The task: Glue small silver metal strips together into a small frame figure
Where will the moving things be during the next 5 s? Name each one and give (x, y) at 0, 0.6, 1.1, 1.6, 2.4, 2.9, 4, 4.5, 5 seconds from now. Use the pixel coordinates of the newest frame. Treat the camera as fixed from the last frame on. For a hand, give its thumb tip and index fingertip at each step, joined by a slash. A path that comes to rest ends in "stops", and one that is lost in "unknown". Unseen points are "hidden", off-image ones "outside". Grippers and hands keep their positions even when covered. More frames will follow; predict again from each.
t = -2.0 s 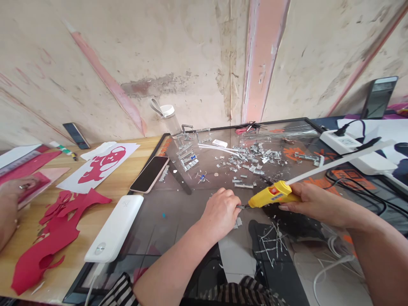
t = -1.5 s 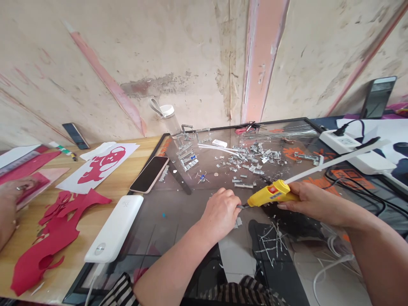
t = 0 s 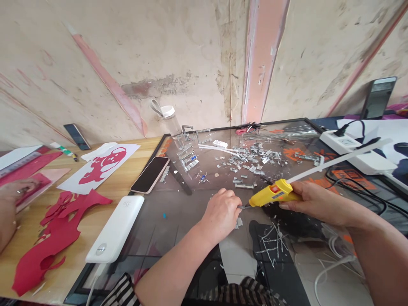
yellow hot glue gun: (273, 192) (273, 194) (272, 193) (273, 193) hidden hidden (303, 177) stops

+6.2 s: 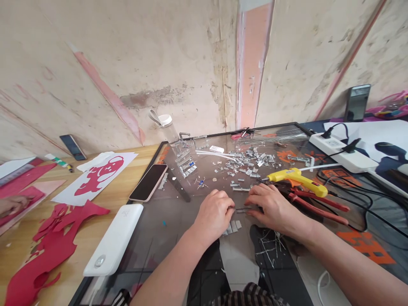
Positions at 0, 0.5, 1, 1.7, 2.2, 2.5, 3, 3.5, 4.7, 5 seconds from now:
silver metal strip: (241, 211) (240, 210) (239, 206) (238, 204) (237, 205) (238, 208) (238, 206) (238, 200) stops
left hand: (231, 206)/(235, 211) (230, 206)/(233, 210) (229, 206)/(233, 210) (227, 205)/(231, 207) (230, 208)/(235, 203) (231, 208)/(234, 208) (215, 200)/(223, 195) (212, 192)/(216, 196) (216, 191)/(218, 196) (215, 191)/(218, 196)
right hand: (249, 210)/(246, 207) (245, 210)/(244, 209) (244, 206)/(244, 207) (239, 204)/(237, 200) (245, 205)/(244, 205) (246, 205)/(244, 207) (247, 203)/(245, 206) (248, 195)/(245, 195) (241, 199)/(239, 199) (240, 198)/(239, 196)

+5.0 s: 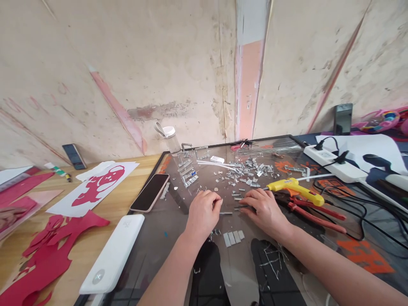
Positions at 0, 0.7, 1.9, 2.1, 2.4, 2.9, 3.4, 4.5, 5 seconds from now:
left hand: (218, 200)/(221, 205) (218, 196)/(217, 206) (213, 197)/(218, 201) (215, 198)/(219, 202) (215, 198)/(219, 203) (218, 200)/(221, 204) (218, 199)/(221, 204) (227, 204)/(231, 205) (239, 206)/(242, 205)
right hand: (243, 207)/(241, 205) (261, 191)/(262, 194) (248, 185)/(247, 188) (245, 187)/(244, 190) (255, 201)/(255, 204) (255, 206)/(255, 208) (255, 206)/(252, 208) (262, 201)/(259, 204) (254, 205)/(251, 205)

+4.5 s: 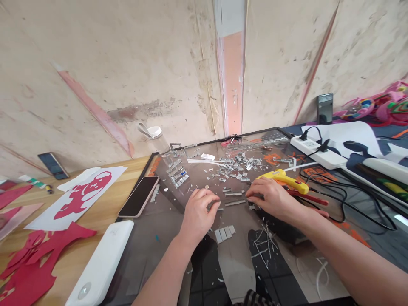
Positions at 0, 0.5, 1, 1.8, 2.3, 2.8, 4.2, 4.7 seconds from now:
yellow hot glue gun: (283, 178) (283, 178) (283, 178) (274, 178) (279, 178) (277, 172) (264, 188) (262, 190)
left hand: (216, 201)/(221, 202) (229, 202)/(232, 201) (228, 203)/(231, 201) (229, 205)/(230, 204) (229, 205)/(230, 202) (230, 206)/(230, 203) stops
right hand: (250, 195)/(248, 198) (244, 199)/(241, 200) (244, 200)/(241, 202) (270, 181)/(266, 183) (292, 177)/(288, 178) (284, 178)/(286, 178) (268, 199)/(260, 191) (268, 201)/(260, 194)

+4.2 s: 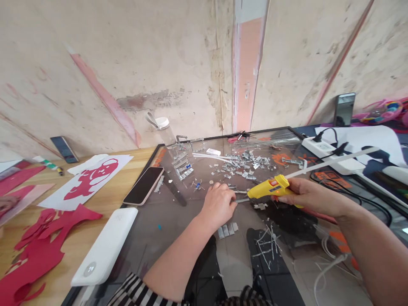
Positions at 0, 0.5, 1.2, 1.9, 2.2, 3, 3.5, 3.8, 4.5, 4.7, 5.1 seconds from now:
yellow hot glue gun: (272, 188) (269, 190) (269, 190) (269, 191) (269, 190) (270, 190) (269, 190) (270, 190) (286, 173) (285, 175) (287, 177)
right hand: (277, 199)/(267, 191) (275, 201)/(266, 194) (276, 200)/(267, 194) (275, 201)/(267, 194) (275, 201)/(267, 193) (275, 201)/(267, 193) (275, 199)/(266, 193) (277, 200)/(268, 194) (290, 169)/(292, 178) (289, 171)/(294, 176) (250, 200)/(248, 199)

